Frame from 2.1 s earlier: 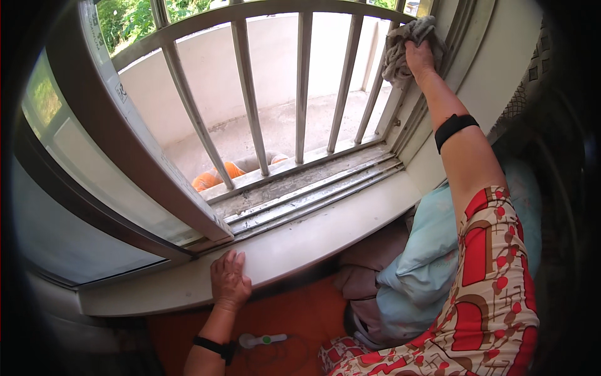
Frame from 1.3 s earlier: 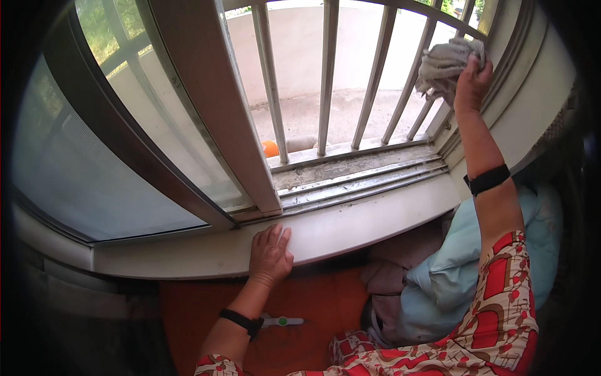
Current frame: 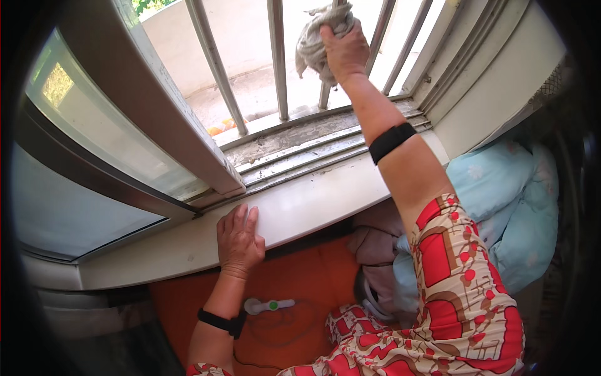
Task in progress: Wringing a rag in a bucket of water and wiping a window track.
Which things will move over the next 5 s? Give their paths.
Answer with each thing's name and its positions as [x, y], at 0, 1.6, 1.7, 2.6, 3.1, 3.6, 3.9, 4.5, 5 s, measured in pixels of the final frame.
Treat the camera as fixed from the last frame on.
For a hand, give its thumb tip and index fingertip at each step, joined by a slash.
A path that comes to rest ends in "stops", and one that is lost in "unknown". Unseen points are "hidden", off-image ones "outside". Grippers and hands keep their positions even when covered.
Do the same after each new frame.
grey cleaning rag: [321, 41] [366, 94] [365, 92] [344, 89] [345, 107] outside [325, 6] [320, 101] [331, 9]
right hand: [319, 28]/[341, 25] [366, 85]/[370, 86] [365, 84]/[369, 84] [344, 83]/[350, 76] [337, 97]/[342, 91] outside outside [310, 86]/[330, 78] outside

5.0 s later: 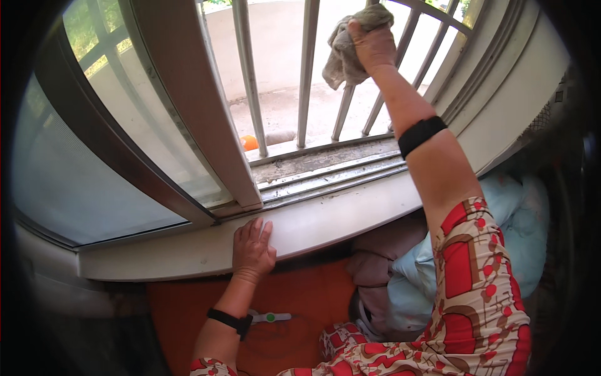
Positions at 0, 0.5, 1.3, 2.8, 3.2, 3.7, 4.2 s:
grey cleaning rag: [350, 49] [333, 125] [405, 38] [363, 138] [419, 74] [412, 135] [404, 138]
right hand: [343, 24]/[369, 27] [328, 113]/[349, 110] [409, 12]/[432, 19] [363, 121]/[375, 122] [418, 52]/[436, 55] [405, 119]/[421, 116] [386, 140]/[402, 134]

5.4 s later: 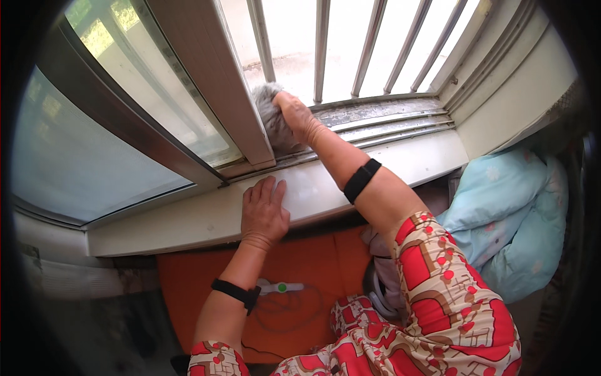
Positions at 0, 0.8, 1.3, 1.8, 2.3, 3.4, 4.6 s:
grey cleaning rag: [274, 115] [345, 102] [353, 104] [363, 132] [309, 134] [385, 107] [359, 96]
right hand: [279, 113]/[276, 105] [327, 96]/[332, 98] [368, 83]/[361, 91] [356, 148]/[361, 127] [288, 152]/[291, 135] [361, 115]/[363, 104] [377, 82]/[370, 83]

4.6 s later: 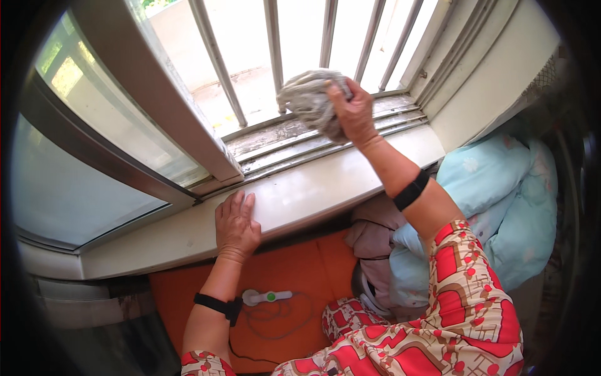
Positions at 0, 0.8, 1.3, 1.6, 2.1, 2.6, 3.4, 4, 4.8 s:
grey cleaning rag: [315, 102] [377, 89] [403, 95] [401, 98] [293, 129] [397, 103] [259, 142] [245, 137] [263, 215]
left hand: [252, 223]/[251, 197] [248, 224]/[248, 197] [249, 226]/[249, 197] [252, 224]/[252, 196] [251, 222]/[253, 195] [251, 222]/[253, 194] [255, 221]/[254, 195] [256, 221]/[254, 195] [232, 221]/[244, 204]
right hand: [329, 84]/[326, 87] [392, 86]/[402, 78] [397, 97]/[409, 86] [395, 101]/[402, 87] [294, 117]/[294, 110] [402, 109]/[412, 102] [275, 142]/[274, 125] [238, 124]/[236, 113] [263, 218]/[260, 187]

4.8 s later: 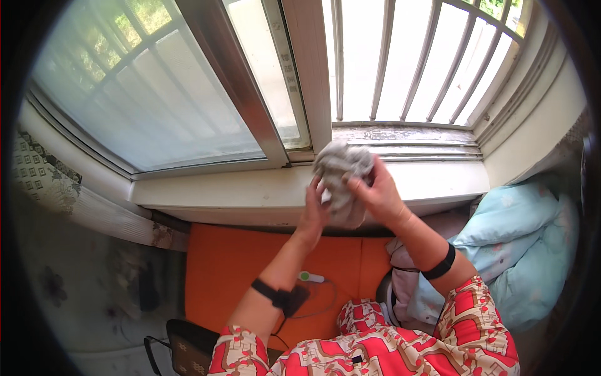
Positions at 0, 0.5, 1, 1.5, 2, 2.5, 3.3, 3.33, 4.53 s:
grey cleaning rag: [343, 183] [241, 309] [253, 345] [257, 340] [260, 326] [267, 314] [285, 291] [283, 293] [241, 341]
sliding glass window sash: [258, 70] [258, 70] [241, 68] [260, 76] [342, 67] [379, 71] [393, 70] stops
sliding mesh window screen: [155, 94] [155, 94] [155, 94] [155, 94] [155, 94] [155, 94] [155, 94] [155, 94] [203, 86]
left hand: [317, 182]/[325, 177] [222, 314]/[238, 286] [237, 350]/[244, 327] [239, 347]/[248, 323] [241, 332]/[252, 305] [247, 319]/[260, 294] [263, 298]/[278, 273] [263, 298]/[278, 274] [224, 348]/[230, 325]
right hand: [348, 179]/[350, 160] [317, 87]/[342, 59] [299, 70]/[332, 38] [319, 68]/[351, 39] [423, 74]/[447, 55] [471, 84]/[491, 86] [508, 98]/[503, 109] [507, 96]/[502, 107] [304, 68]/[301, 63]

